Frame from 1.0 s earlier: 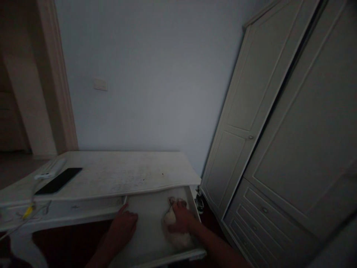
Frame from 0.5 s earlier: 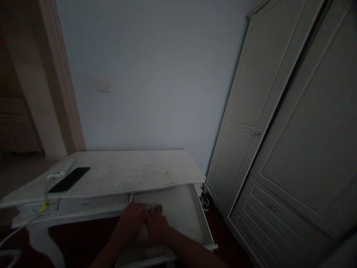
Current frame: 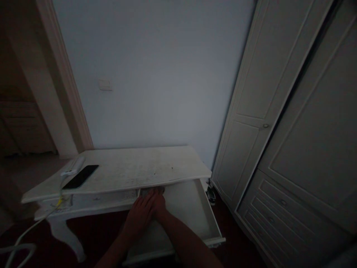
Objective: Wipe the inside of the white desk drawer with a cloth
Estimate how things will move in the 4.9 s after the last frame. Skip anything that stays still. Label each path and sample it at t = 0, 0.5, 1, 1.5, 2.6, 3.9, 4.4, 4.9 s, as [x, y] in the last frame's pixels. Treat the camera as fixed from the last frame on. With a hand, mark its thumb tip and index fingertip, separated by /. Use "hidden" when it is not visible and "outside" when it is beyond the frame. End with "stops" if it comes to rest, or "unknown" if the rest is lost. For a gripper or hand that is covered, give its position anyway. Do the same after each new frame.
beige cleaning cloth: [161, 207] [163, 198] [184, 196] [190, 217] [155, 201] [191, 212] [158, 221] [159, 206]
left hand: [154, 208]/[157, 196] [153, 209]/[155, 203] [152, 209]/[153, 213] [152, 207]/[153, 212] [143, 210]/[152, 199] [146, 211]/[151, 213] [145, 212]/[154, 205] [150, 208]/[155, 198]

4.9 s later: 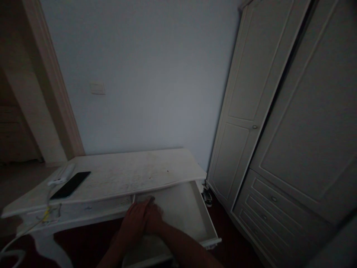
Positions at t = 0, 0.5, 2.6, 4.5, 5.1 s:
beige cleaning cloth: [155, 210] [160, 202] [150, 224] [150, 222] [157, 202]
left hand: [146, 212]/[150, 201] [143, 217]/[149, 217] [141, 212]/[148, 205] [144, 212]/[149, 212] [145, 213]/[150, 211]
right hand: [136, 224]/[137, 207] [155, 194]/[162, 186] [131, 257]/[131, 228] [131, 252]/[130, 231] [154, 198]/[157, 188]

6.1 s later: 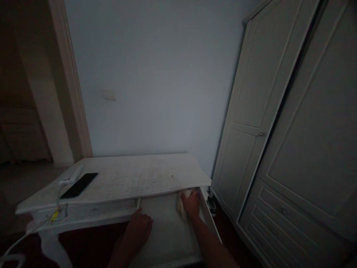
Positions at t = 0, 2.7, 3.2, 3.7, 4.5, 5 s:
beige cleaning cloth: [185, 204] [174, 204] [166, 208] [166, 218] [166, 235] [178, 206]
left hand: [149, 219]/[150, 225] [150, 219]/[150, 224] [150, 217]/[152, 216] [151, 217]/[153, 208] [150, 219]/[152, 221] [149, 218]/[152, 221]
right hand: [184, 194]/[190, 191] [173, 193]/[180, 189] [161, 204]/[168, 195] unknown

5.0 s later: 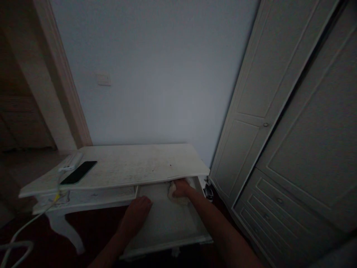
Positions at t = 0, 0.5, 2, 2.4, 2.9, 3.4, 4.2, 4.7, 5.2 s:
beige cleaning cloth: [176, 193] [152, 193] hidden [169, 198] [185, 194] [165, 198] [184, 199] [170, 200] [159, 221]
left hand: [147, 204]/[150, 206] [149, 203]/[150, 201] [149, 205]/[152, 198] [150, 206]/[152, 206] [148, 205]/[150, 207] [149, 205]/[151, 208] [148, 205]/[150, 207] [150, 204]/[149, 208] [149, 204]/[147, 209]
right hand: [174, 196]/[171, 179] [143, 213]/[139, 198] unknown

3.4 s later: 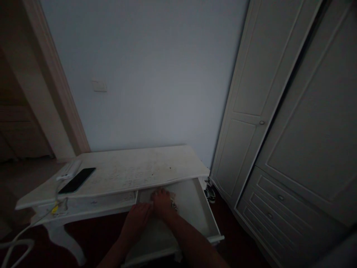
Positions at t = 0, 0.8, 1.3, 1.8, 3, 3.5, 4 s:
beige cleaning cloth: [166, 201] [185, 201] [171, 204] [160, 225] [163, 203] [184, 197] [178, 198]
right hand: [151, 206]/[152, 197] [181, 190]/[181, 185] [161, 198]/[162, 193] [148, 244]/[146, 235] [147, 220]/[148, 204] [177, 188]/[180, 183] [170, 187]/[174, 181]

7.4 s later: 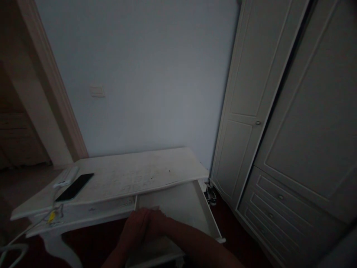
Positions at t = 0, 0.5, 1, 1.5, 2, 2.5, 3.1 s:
beige cleaning cloth: [154, 216] [151, 232] [151, 242] [154, 254] [199, 246] [200, 247] [201, 249]
right hand: [140, 241]/[138, 228] [143, 251]/[144, 238] [118, 265]/[124, 253] outside/[132, 266] outside/[187, 241] unknown

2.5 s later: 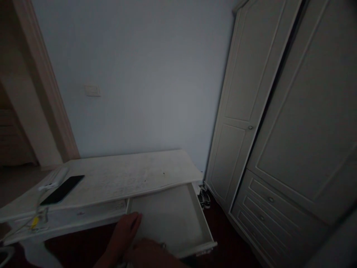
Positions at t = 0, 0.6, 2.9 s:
beige cleaning cloth: [192, 250] [193, 252] [152, 252]

